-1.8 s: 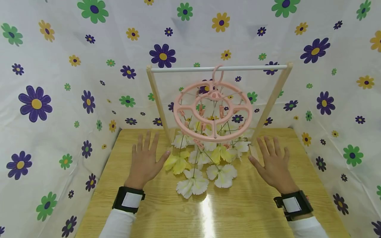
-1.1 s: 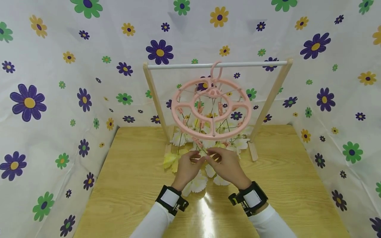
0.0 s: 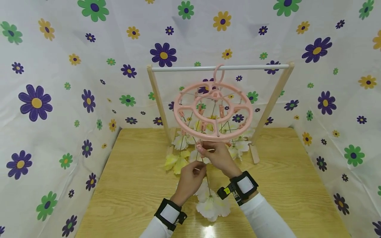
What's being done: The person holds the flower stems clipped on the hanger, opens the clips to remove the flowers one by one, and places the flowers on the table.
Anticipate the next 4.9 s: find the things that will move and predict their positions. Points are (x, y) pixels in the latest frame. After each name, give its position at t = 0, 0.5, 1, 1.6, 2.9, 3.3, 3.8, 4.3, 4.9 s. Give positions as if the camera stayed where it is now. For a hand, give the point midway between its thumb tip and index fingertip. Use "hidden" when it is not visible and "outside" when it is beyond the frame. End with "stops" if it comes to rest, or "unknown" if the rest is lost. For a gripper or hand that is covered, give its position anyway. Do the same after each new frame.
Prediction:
white flower with stem: (213, 204) (205, 210) (168, 206) (124, 183) (117, 199) (118, 201) (107, 191) stops
left hand: (200, 164) (197, 170) (160, 166) (124, 143) (120, 157) (121, 157) (155, 140) (176, 138) (179, 139)
right hand: (191, 144) (192, 144) (194, 142) (195, 149) (218, 177) (220, 177) (214, 176) (208, 176) (198, 177)

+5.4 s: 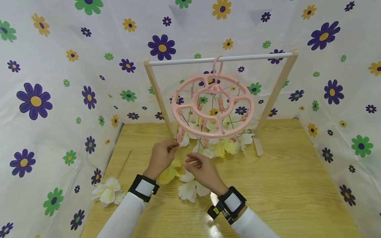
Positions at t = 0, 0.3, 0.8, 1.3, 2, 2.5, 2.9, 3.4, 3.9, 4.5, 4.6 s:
yellow flower with stem: (170, 171) (168, 177) (168, 187) (170, 191) (154, 195) (125, 194) (120, 195) (122, 199) (125, 201) (128, 199) (124, 198)
left hand: (174, 144) (173, 149) (176, 153) (178, 157) (162, 159) (132, 154) (126, 156) (126, 158) (128, 158) (130, 156) (134, 155)
right hand: (180, 157) (176, 144) (175, 138) (178, 138) (182, 136) (183, 136) (180, 136) (178, 137) (182, 149) (204, 161) (207, 161)

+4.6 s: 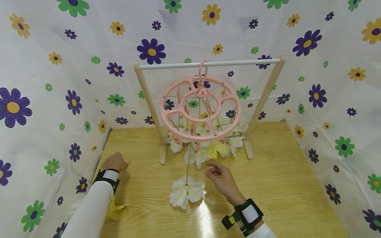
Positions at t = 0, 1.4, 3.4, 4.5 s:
white flower with stem: (186, 190) (188, 195) (181, 215) (135, 211)
left hand: (123, 161) (185, 154) (183, 167) (138, 162)
right hand: (199, 165) (201, 169) (191, 131) (194, 131)

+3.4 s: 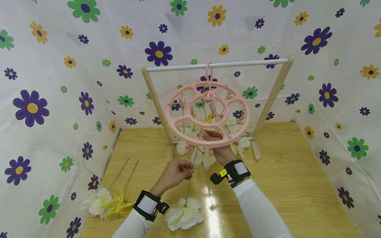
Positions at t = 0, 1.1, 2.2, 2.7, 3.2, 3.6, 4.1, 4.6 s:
white flower with stem: (185, 212) (142, 207) (138, 210) (145, 208) stops
white flower with stem: (204, 158) (204, 158) (204, 158) (204, 158) (204, 158) (204, 158) (205, 165) (201, 194)
left hand: (189, 167) (146, 161) (140, 167) (148, 154) (173, 130) (176, 125) (178, 131) (184, 147)
right hand: (197, 131) (199, 131) (200, 141) (211, 159) (217, 169) (215, 175) (203, 176) (191, 168)

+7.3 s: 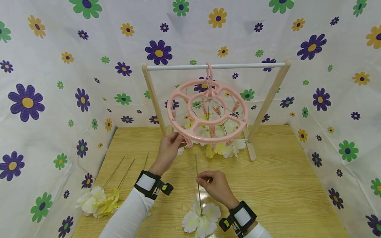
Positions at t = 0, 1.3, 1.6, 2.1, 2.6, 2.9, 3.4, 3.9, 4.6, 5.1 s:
white flower with stem: (201, 216) (173, 210) (158, 211) (153, 217) (150, 222) (149, 223) (133, 217) stops
white flower with stem: (235, 147) (235, 147) (235, 147) (235, 147) (230, 150) (230, 149) (232, 148) (229, 153) (241, 196) (216, 212)
left hand: (179, 132) (172, 160) (158, 158) (152, 162) (148, 170) (149, 170) (154, 169) (174, 165) (197, 162) (198, 161)
right hand: (190, 175) (189, 174) (205, 173) (223, 146) (220, 134) (222, 135) (229, 134) (223, 145) (206, 165) (192, 172)

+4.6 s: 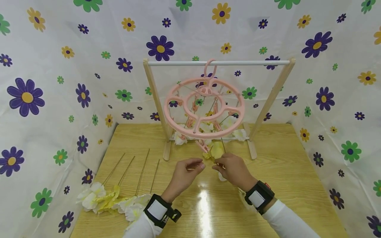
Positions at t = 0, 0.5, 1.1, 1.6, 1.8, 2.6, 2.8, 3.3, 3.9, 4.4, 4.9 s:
white flower with stem: (243, 196) (217, 212) (208, 218) (198, 221) (195, 222) (184, 229) (177, 231) (152, 208) (121, 194) (101, 194) (106, 197)
left hand: (198, 160) (199, 159) (195, 162) (194, 163) (193, 162) (191, 164) (185, 163) (146, 135) (117, 126) (111, 130) (115, 140)
right hand: (207, 164) (193, 170) (198, 143) (195, 140) (195, 140) (195, 140) (196, 139) (196, 141) (198, 142) (214, 140) (213, 145)

